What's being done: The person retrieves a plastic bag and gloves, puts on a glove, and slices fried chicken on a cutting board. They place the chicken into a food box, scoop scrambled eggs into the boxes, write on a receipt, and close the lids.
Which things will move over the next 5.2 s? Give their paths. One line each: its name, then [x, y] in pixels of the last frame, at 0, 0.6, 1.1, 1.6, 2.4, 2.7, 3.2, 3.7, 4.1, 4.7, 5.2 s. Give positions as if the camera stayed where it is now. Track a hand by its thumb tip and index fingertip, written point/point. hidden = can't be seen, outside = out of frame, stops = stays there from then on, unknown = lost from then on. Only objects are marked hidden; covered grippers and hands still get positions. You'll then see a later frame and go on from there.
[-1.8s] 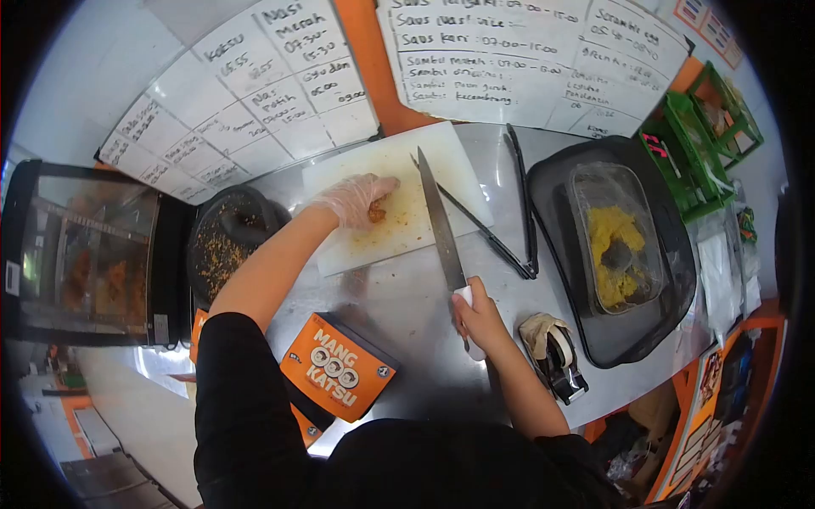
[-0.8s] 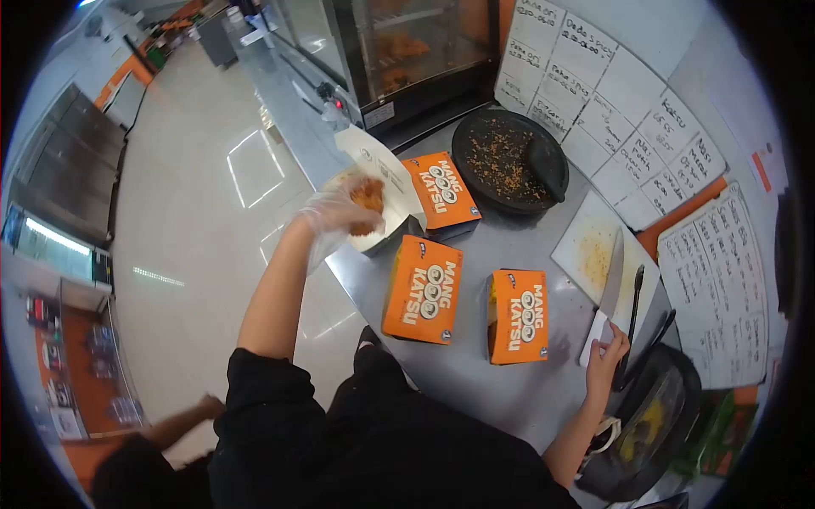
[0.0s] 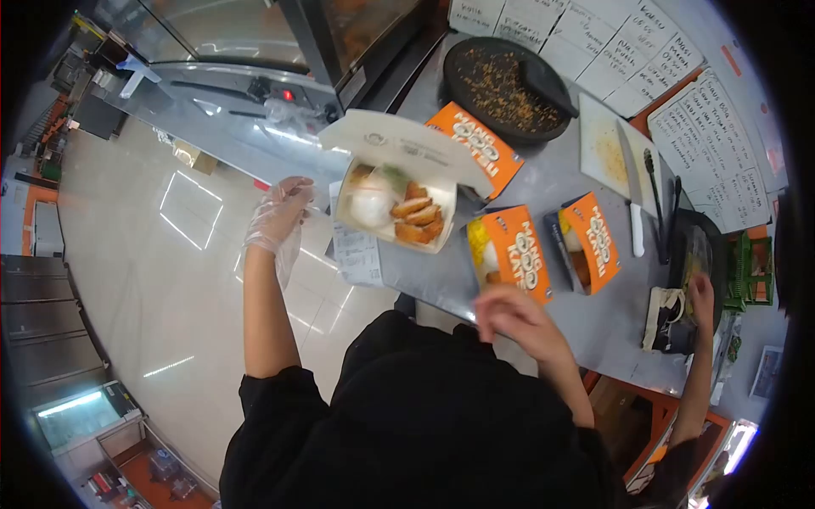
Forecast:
black mesh food cover: [698, 274] [698, 274] [698, 274] [698, 274] [699, 289] [711, 288] [761, 262] [752, 242] stops
left hand: [314, 191]/[314, 185] [271, 220]/[278, 222] [330, 155]/[336, 147] [688, 283]/[683, 277] [677, 279]/[674, 283] [698, 282]/[690, 288] [737, 262]/[734, 273] [699, 292]/[705, 262] [695, 293]/[705, 268] [693, 296]/[701, 267] [692, 304]/[700, 267]
right hand: [494, 320]/[481, 307] [479, 331]/[473, 324] [589, 339]/[587, 334] [686, 369]/[685, 369] [708, 349]/[708, 341] [693, 361]/[691, 348] [776, 299]/[776, 288] [735, 288]/[733, 284] [693, 312]/[693, 307] [694, 308]/[695, 304] [695, 303]/[694, 300]

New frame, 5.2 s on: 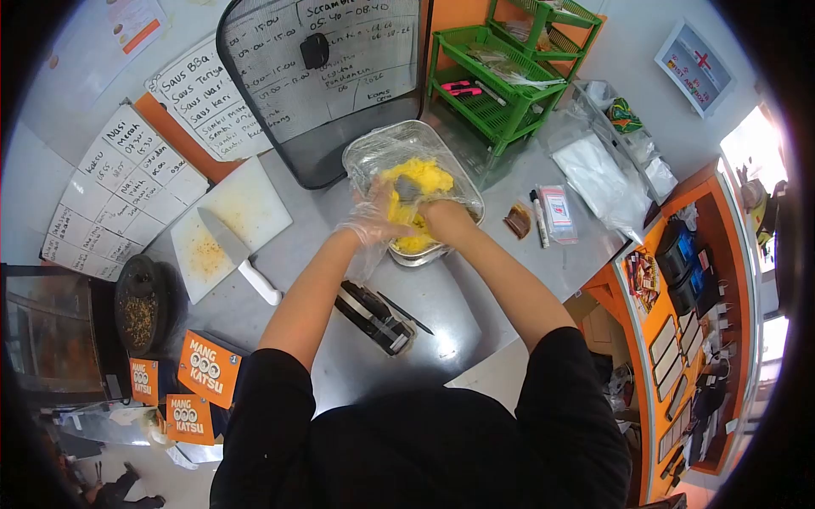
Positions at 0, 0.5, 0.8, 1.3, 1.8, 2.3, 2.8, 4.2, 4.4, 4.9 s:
grey scoop with metal handle: [409, 191] [413, 213] [409, 211] [406, 207] [394, 210] [413, 210] [398, 224] [430, 219] [430, 214] [346, 225]
portion of scrambled egg: hidden hidden hidden [400, 208] [389, 208] [409, 207] [392, 223] [428, 216] [431, 209] [358, 207]
left hand: [412, 234]/[386, 179] [405, 233]/[386, 188] [405, 232]/[386, 191] [406, 230]/[381, 183] [400, 224]/[373, 186] [402, 230]/[375, 183] [399, 233]/[382, 187] [433, 235]/[409, 187] [436, 239]/[409, 191] [155, 426]/[154, 395]
right hand: [432, 216]/[429, 213] [436, 235]/[430, 233] [419, 214]/[421, 214] [427, 205]/[426, 208] [411, 211]/[409, 209] [438, 208]/[434, 206] [423, 225]/[420, 225] [454, 231]/[445, 231] [454, 228]/[446, 228] [405, 240]/[395, 229]

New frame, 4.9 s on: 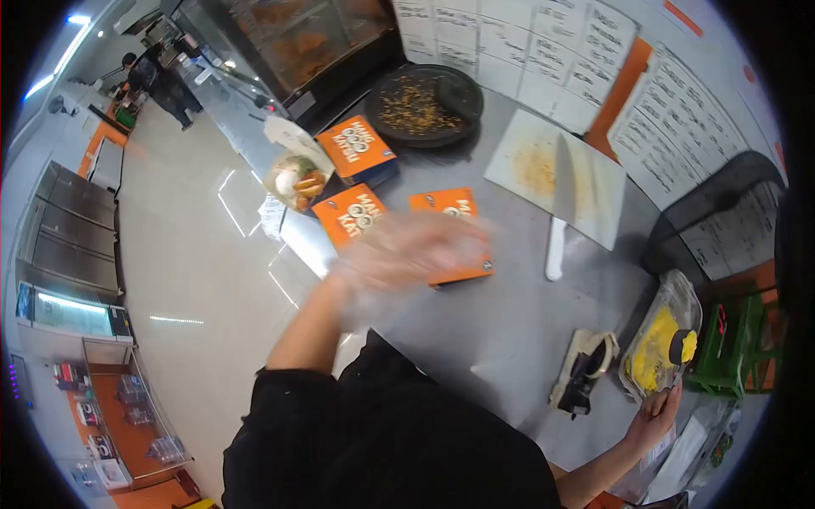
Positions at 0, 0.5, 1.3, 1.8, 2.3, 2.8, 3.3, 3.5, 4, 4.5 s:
black mesh food cover: [713, 223] [713, 223] [713, 223] [713, 223] [713, 223] [713, 223] [713, 223] [713, 223] [724, 228] [676, 354]
grey scoop with metal handle: [683, 349] [369, 189] [270, 172] [271, 172] [271, 164] [301, 154] [654, 394] [649, 372] [652, 379] hidden
portion of scrambled egg: [689, 346] [408, 197] [272, 182] stops
left hand: [463, 267]/[480, 233] [267, 200]/[272, 190] [259, 190]/[253, 172] [251, 189]/[249, 176] [253, 194]/[255, 181] [247, 174]/[254, 162] [214, 201]/[218, 191] [203, 223]/[206, 212] [186, 258]/[188, 249] [169, 256]/[174, 245]
right hand: [678, 390]/[677, 375] [405, 248]/[408, 229] [274, 198]/[273, 188] [277, 197]/[275, 186] [275, 190]/[276, 181] [308, 187]/[310, 183] [645, 411]/[649, 413] [656, 384]/[663, 385] unknown

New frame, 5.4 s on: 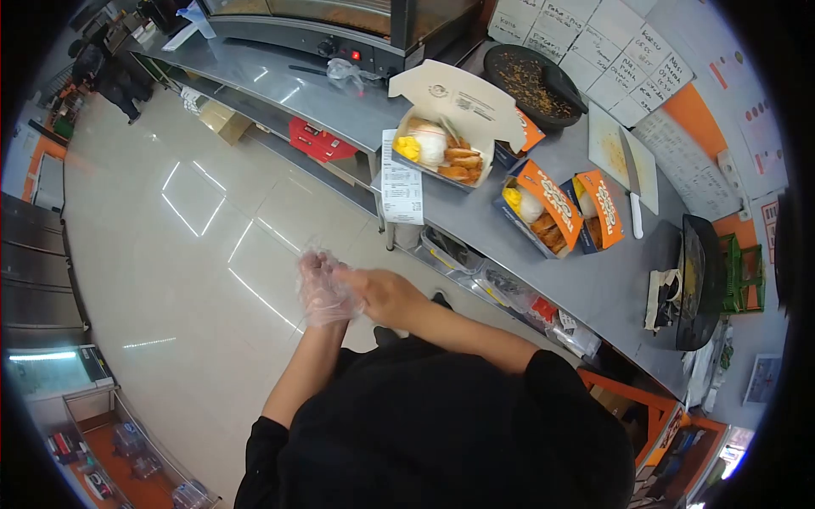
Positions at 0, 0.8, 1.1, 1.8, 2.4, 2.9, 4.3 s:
paper receipt: [401, 187] [401, 187] [401, 187] [401, 187] [405, 199] [606, 339] [613, 285]
black pen: [308, 70] [308, 70] [308, 70] [357, 132] [423, 224] [613, 353] [608, 306]
orange Mang Katsu box: [596, 210] [596, 210] [596, 210] [596, 210] [596, 210] [596, 210] [612, 202]
left hand: [315, 251]/[322, 253] [268, 145]/[279, 143] [273, 86]/[275, 75] [261, 50]/[266, 44] [359, 154]/[370, 143] [475, 274]/[491, 278] [633, 243]/[631, 228]
right hand: [350, 291]/[341, 269] [280, 151]/[272, 148] [282, 82]/[279, 67] [330, 142]/[336, 134] [418, 219]/[434, 218] [613, 338]/[614, 348] [608, 299]/[614, 294]

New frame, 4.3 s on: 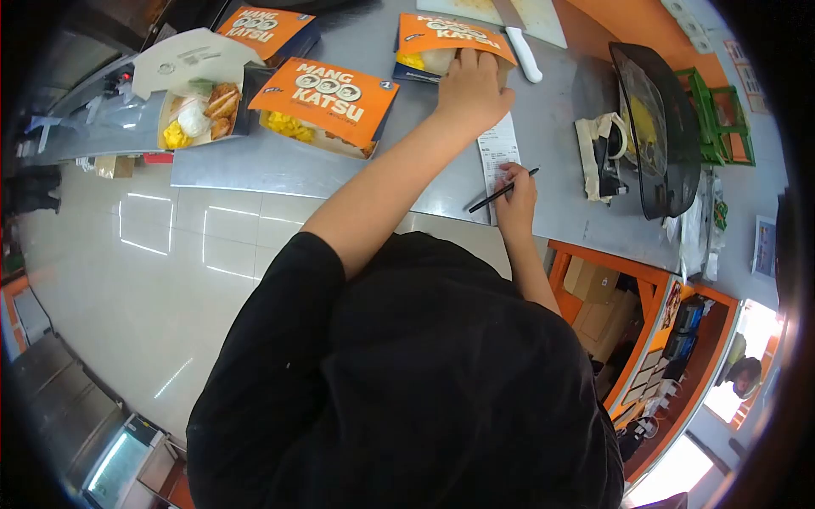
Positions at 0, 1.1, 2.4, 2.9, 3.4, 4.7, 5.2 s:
paper receipt: [499, 159] [490, 163] [522, 147] stops
black pen: [503, 190] [542, 214] [529, 159] stops
orange Mang Katsu box: [323, 104] [323, 104] [329, 105] [363, 98] [369, 132] [360, 123] [361, 128]
left hand: [502, 92]/[489, 71] [490, 204]/[499, 148] [276, 69]/[270, 53] [321, 70]/[302, 62] [333, 122]/[306, 79] [334, 166]/[362, 124] [346, 174]/[373, 151]
right hand: [502, 179]/[507, 170] [508, 207]/[511, 208] [427, 139]/[429, 115] [397, 92]/[413, 68] [441, 125]/[436, 109] [407, 159]/[391, 134] [407, 169]/[393, 145]

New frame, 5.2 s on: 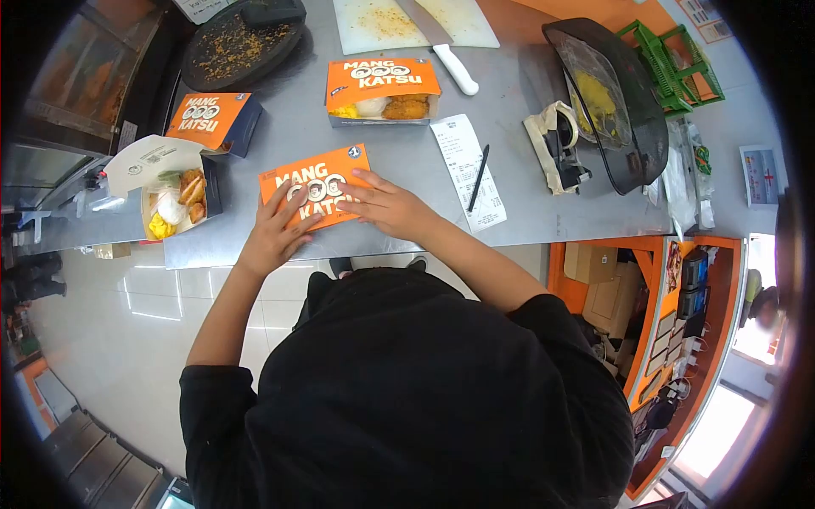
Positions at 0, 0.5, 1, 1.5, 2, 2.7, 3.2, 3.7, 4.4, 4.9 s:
orange Mang Katsu box: [316, 188] [322, 180] [322, 180] [321, 182] [325, 175] [324, 176] [324, 176] [321, 174] [262, 153] [262, 153]
orange Mang Katsu box: [383, 89] [383, 89] [383, 89] [383, 89] [383, 89] [383, 89] [383, 89] [383, 89] [389, 106] [376, 157]
left hand: [309, 238]/[324, 215] [326, 227]/[333, 208] [325, 227]/[332, 207] [324, 226]/[334, 207] [335, 219]/[324, 195] [334, 223]/[329, 183] [333, 221]/[338, 189] [331, 220]/[337, 188] [353, 93]/[342, 93] [363, 190]/[349, 136]
right hand: [359, 221]/[340, 205] [586, 162]/[584, 165] [602, 170]/[591, 173] [590, 194]/[589, 197] [356, 206]/[353, 185] [360, 220]/[374, 189] [357, 212]/[369, 182] [351, 205]/[371, 182] [432, 90]/[433, 96] [410, 166]/[413, 130]

